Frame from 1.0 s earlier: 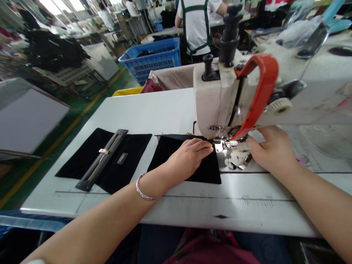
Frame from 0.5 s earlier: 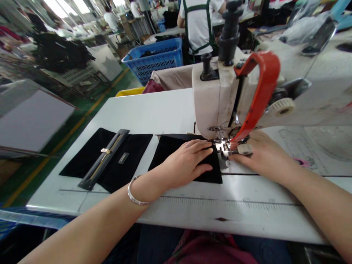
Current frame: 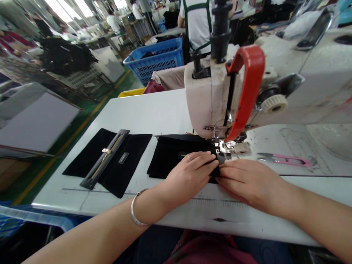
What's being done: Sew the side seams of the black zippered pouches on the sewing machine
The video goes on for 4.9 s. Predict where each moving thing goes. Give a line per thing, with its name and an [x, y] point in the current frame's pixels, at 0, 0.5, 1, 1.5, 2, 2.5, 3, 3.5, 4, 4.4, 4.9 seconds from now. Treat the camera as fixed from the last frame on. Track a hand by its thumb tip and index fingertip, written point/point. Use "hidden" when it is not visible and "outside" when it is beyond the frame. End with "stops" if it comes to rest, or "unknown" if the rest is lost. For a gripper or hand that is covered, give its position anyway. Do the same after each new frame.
black zippered pouch: [181, 158] [183, 150] [183, 141] [182, 141] [182, 140] [182, 130] [181, 129] [190, 188] [195, 188] [196, 176] [198, 176]
left hand: [212, 174]/[221, 164] [208, 164]/[217, 159] [212, 163]/[216, 161] [211, 163]/[217, 162] [211, 164]/[218, 164] [208, 146]/[213, 149] [205, 144]/[211, 143] [204, 160]/[213, 153] [205, 159]/[216, 154] [225, 230]/[221, 209] [209, 212]/[218, 211]
right hand: [224, 184]/[216, 181] [222, 179]/[215, 177] [223, 172]/[215, 167] [227, 170]/[219, 167] [226, 170]/[217, 163] [222, 161]/[217, 154] [221, 161]/[216, 154] [229, 165]/[218, 160] [227, 170]/[215, 164] [236, 189]/[227, 189] [232, 226]/[223, 218]

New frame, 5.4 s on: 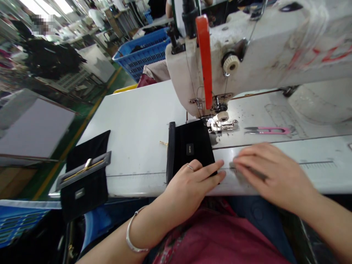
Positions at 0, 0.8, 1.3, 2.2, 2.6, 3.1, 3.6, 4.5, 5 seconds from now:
black zippered pouch: [191, 152] [189, 147] [190, 151] [190, 152] [190, 152] [190, 153] [190, 152] [187, 142] [185, 126]
pink thread snips: [268, 131] [232, 171] [264, 147] [300, 133] stops
left hand: [207, 184]/[226, 175] [204, 163]/[207, 165] [206, 176]/[219, 167] [207, 186]/[216, 181] [207, 186]/[217, 183] [207, 189]/[215, 186] [205, 190]/[214, 186] [209, 176]/[213, 165] [201, 154]/[208, 155]
right hand: [241, 165]/[235, 163] [225, 174]/[234, 183] [254, 151]/[263, 156] [222, 193]/[215, 190] [223, 194]/[215, 191] [228, 196]/[220, 191] [222, 191]/[214, 184] [216, 179]/[209, 177] [213, 158]/[207, 155]

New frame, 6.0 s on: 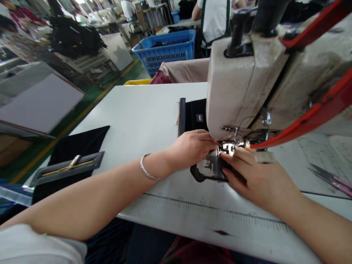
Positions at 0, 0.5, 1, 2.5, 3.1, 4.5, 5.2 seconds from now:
black zippered pouch: [195, 120] [194, 123] [189, 168] [192, 174] [192, 170] [188, 164] [189, 147]
left hand: [213, 146]/[219, 150] [215, 149]/[220, 150] [213, 160]/[220, 158] [203, 170]/[222, 163] [213, 168]/[222, 159] [220, 192]/[225, 182] [220, 168]/[223, 157]
right hand: [226, 168]/[223, 155] [228, 168]/[224, 157] [232, 172]/[223, 162] [237, 178]/[226, 169] [241, 176]/[223, 163] [237, 180]/[222, 173] [237, 169]/[225, 157]

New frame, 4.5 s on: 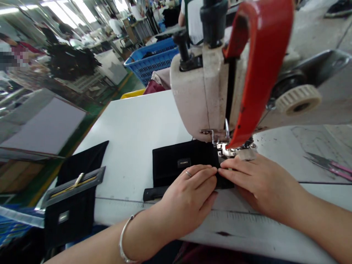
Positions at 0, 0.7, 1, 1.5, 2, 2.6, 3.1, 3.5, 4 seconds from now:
black zippered pouch: [185, 169] [184, 151] [181, 136] [183, 143] [181, 145] [180, 145] [181, 141] stops
left hand: [219, 193]/[223, 182] [216, 169]/[219, 157] [206, 159]/[209, 153] [212, 163]/[215, 159] [214, 163]/[217, 160] [216, 163]/[218, 164] [216, 157]/[218, 158] [216, 153]/[216, 155] [216, 152]/[215, 153]
right hand: [235, 178]/[220, 173] [234, 167]/[220, 157] [236, 154]/[239, 154] [226, 167]/[218, 163] [225, 164]/[221, 163] [227, 168]/[219, 161] [225, 162]/[220, 157] [228, 158]/[220, 155] [227, 157]/[220, 155]

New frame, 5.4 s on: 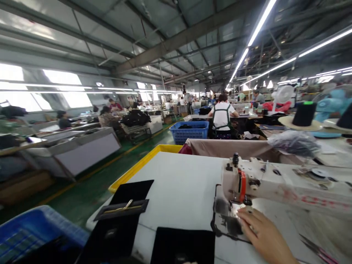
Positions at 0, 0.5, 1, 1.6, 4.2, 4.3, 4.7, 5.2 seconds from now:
black zippered pouch: [121, 212] [121, 212] [134, 225] outside [199, 233] [195, 238] [198, 239] [208, 221]

